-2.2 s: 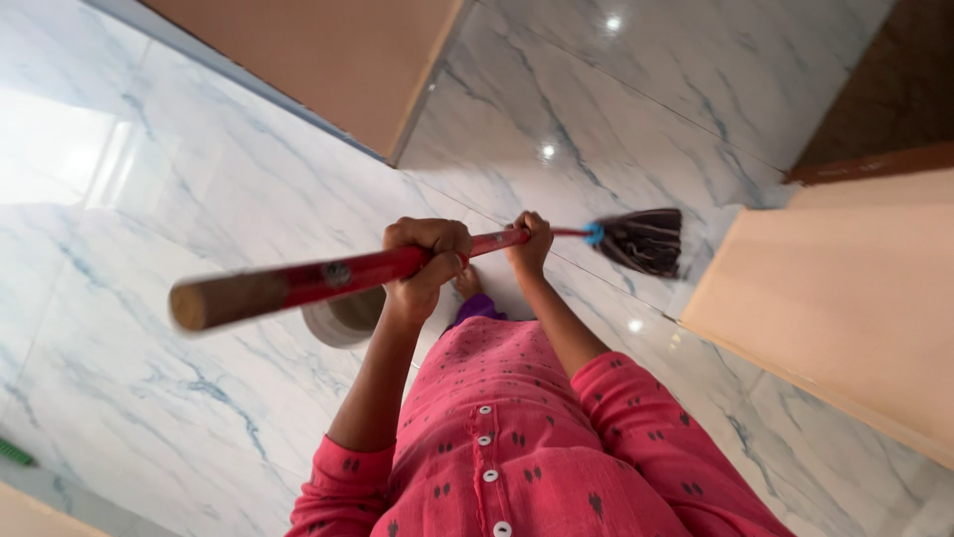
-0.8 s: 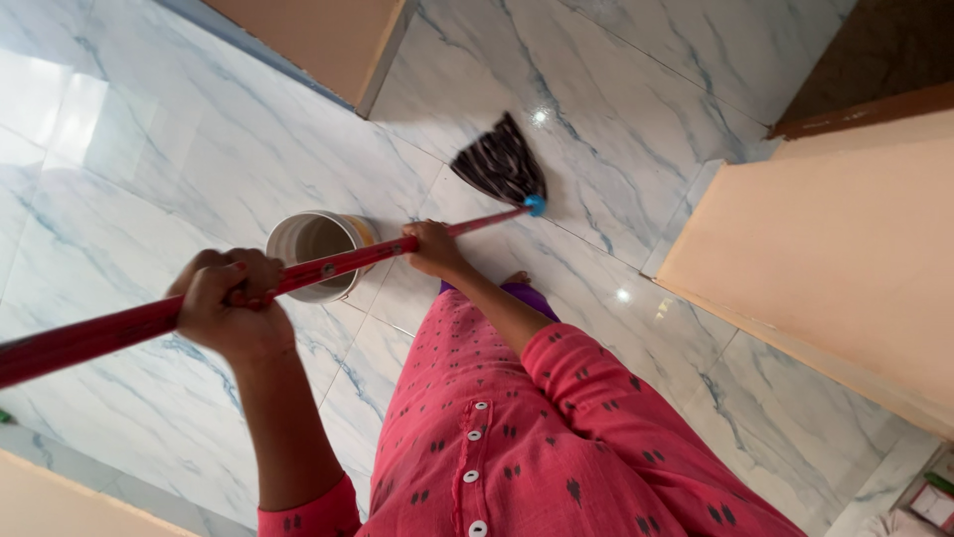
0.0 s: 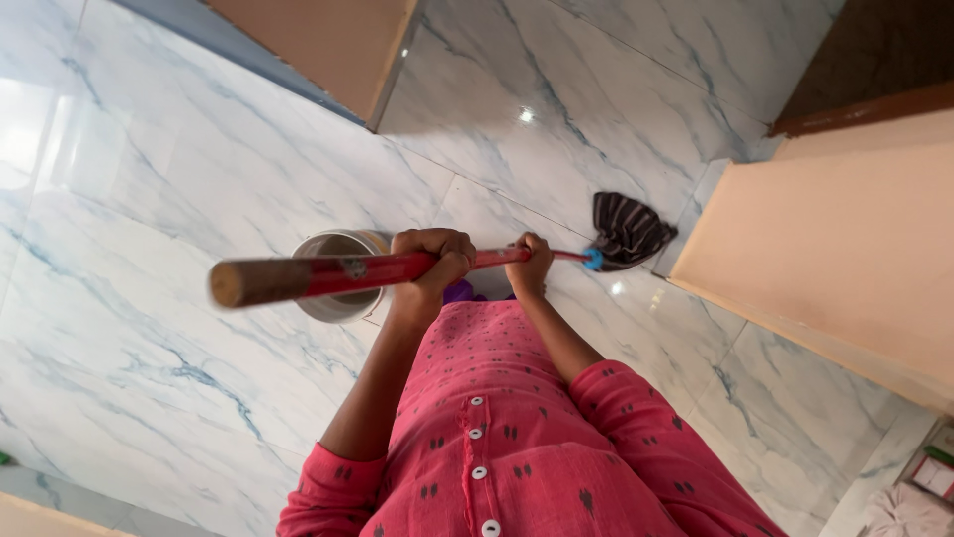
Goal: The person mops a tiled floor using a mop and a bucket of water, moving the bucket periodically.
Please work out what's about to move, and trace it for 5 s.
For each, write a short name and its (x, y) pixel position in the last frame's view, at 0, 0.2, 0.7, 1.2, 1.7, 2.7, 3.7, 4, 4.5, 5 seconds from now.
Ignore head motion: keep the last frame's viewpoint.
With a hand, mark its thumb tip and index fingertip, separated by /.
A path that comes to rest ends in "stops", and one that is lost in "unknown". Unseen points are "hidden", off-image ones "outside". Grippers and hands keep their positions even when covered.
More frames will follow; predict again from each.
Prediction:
red-handled mop: (502, 257) (435, 234) (263, 294) (303, 223) (387, 72) (288, 260) (293, 150) (239, 253) (297, 149) outside
left hand: (456, 262)/(437, 278) (363, 266)/(361, 275) (100, 434)/(115, 450) (161, 352)/(193, 377) (344, 116)/(341, 131) (111, 399)/(156, 402) (210, 233)/(211, 229) (89, 365)/(90, 407) (167, 240)/(164, 261) outside/(371, 0)
right hand: (514, 247)/(521, 253) (455, 217)/(464, 221) (295, 290)/(304, 284) (339, 226)/(338, 224) (395, 81)/(410, 72) (317, 259)/(314, 252) (291, 160)/(321, 157) (243, 258)/(273, 261) (304, 141)/(324, 154) outside

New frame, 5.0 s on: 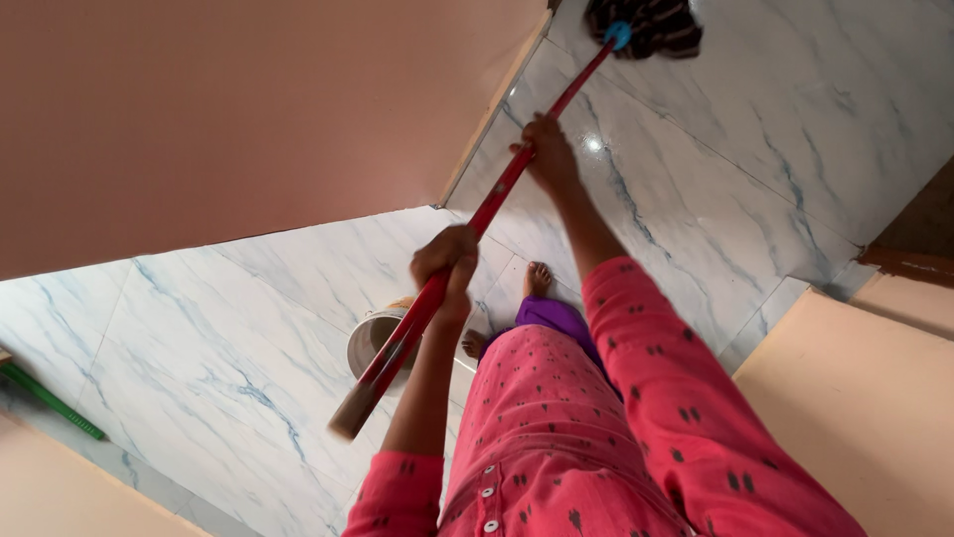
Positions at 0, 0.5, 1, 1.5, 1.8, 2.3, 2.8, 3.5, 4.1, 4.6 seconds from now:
red-handled mop: (507, 179) (469, 276) (407, 460) (524, 345) (664, 210) (727, 211) (606, 449) (628, 436) (829, 207) (835, 312)
left hand: (471, 259)/(458, 266) (419, 402)/(409, 408) outside (472, 514)/(465, 530) (660, 303)/(641, 304) (748, 318)/(730, 330) outside outside (852, 275)/(847, 289) (876, 359)/(851, 368)
right hand: (514, 147)/(527, 147) (466, 241)/(485, 238) (405, 422)/(418, 419) (509, 300)/(509, 296) (630, 179)/(637, 186) (683, 178)/(699, 185) (568, 402)/(565, 401) (600, 398)/(600, 401) (781, 176)/(792, 186) (798, 274)/(801, 288)

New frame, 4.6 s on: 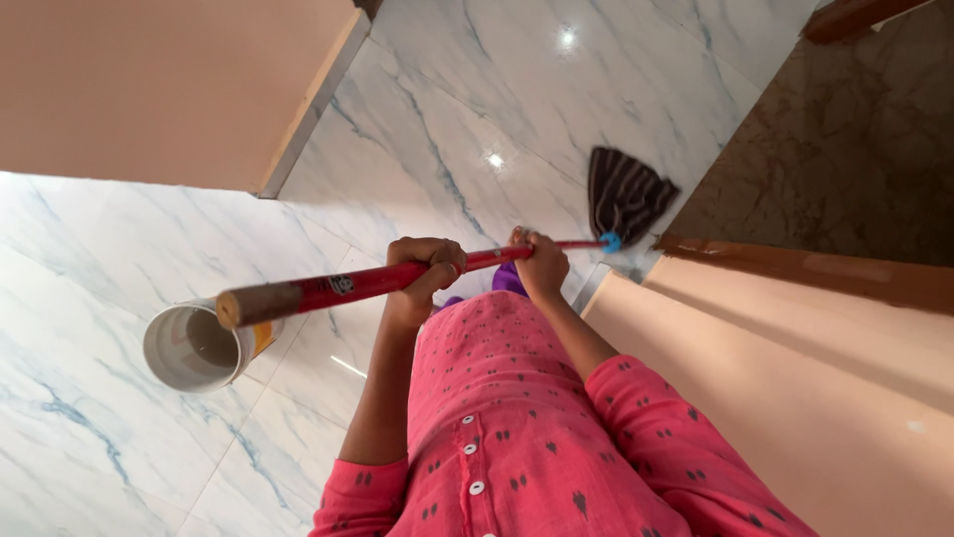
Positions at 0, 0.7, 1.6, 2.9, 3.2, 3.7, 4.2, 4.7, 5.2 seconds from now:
red-handled mop: (499, 255) (281, 328) (379, 255) (436, 251) (441, 233) outside outside outside outside
left hand: (446, 272)/(424, 280) (178, 493)/(187, 483) (220, 317)/(215, 340) (422, 174)/(401, 177) (460, 170)/(438, 161) outside outside outside outside
right hand: (519, 235)/(525, 249) (278, 293)/(299, 294) (398, 251)/(403, 252) (437, 268)/(444, 273) (422, 251)/(426, 269) (591, 42)/(580, 65) outside outside (578, 25)/(572, 38)

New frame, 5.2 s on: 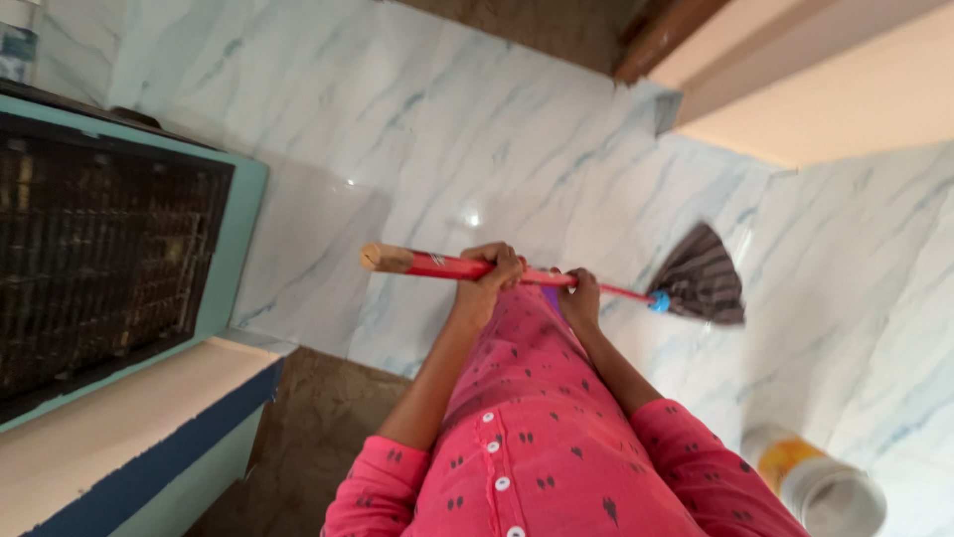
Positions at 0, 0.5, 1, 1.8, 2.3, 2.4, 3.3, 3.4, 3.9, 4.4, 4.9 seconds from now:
red-handled mop: (546, 277) (407, 174) (126, 76) (225, 7) (318, 46) (274, 25) outside outside outside (270, 82) (83, 14)
left hand: (520, 261)/(497, 280) (316, 167)/(311, 190) outside outside outside outside outside outside outside outside/(98, 23) outside
right hand: (558, 274)/(568, 275) (427, 164)/(452, 184) (161, 118)/(200, 113) (268, 67)/(284, 67) (371, 91)/(386, 104) (329, 71)/(351, 91) outside outside (95, 92)/(98, 82) (327, 124)/(347, 125) (201, 64)/(219, 72)

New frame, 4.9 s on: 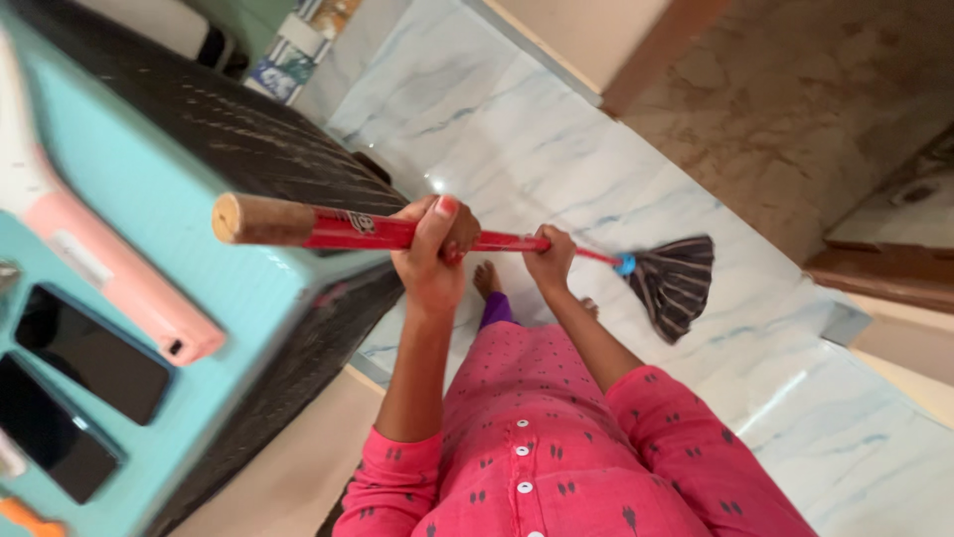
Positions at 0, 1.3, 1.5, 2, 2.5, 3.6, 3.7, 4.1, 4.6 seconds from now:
red-handled mop: (516, 242) (531, 410) (591, 417) (688, 449) (588, 442) (513, 502) (552, 501) (690, 518) outside
left hand: (445, 205)/(440, 247) (470, 527)/outside (523, 495)/(513, 522) (696, 458)/(674, 473) (536, 529)/outside outside outside outside outside
right hand: (525, 234)/(540, 248) (515, 371)/(520, 364) (568, 380)/(579, 382) (675, 429)/(680, 432) (577, 382)/(588, 396) (505, 456)/(503, 453) (536, 459)/(534, 454) (670, 479)/(672, 483) (648, 492)/(656, 503)

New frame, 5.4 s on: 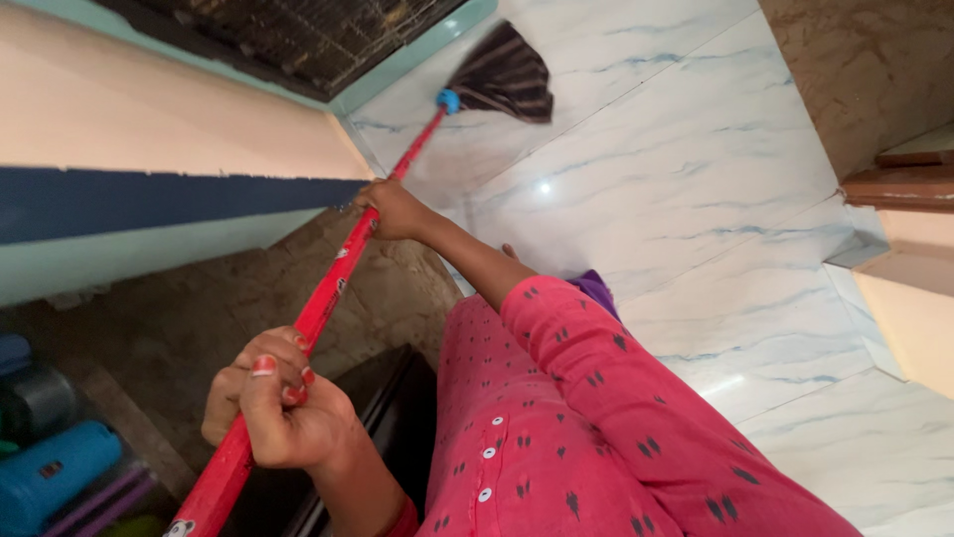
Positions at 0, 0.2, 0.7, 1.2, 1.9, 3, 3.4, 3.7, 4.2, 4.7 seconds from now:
red-handled mop: (361, 234) (372, 268) (547, 378) (670, 391) (558, 356) (545, 409) (667, 358) (708, 353) (625, 441) outside
left hand: (263, 370)/(272, 408) (239, 410)/(258, 440) (461, 521)/outside (675, 397)/(670, 412) (506, 501)/(500, 520) outside (622, 450)/(632, 472) (699, 412)/(703, 444) outside outside
right hand: (365, 234)/(373, 217) (370, 261)/(379, 249) (526, 348)/(533, 339) (658, 368)/(662, 374) (541, 299)/(556, 305) (535, 366)/(537, 362) (654, 325)/(663, 321) (687, 308)/(708, 312) (575, 364)/(587, 359) (684, 527)/(684, 524)

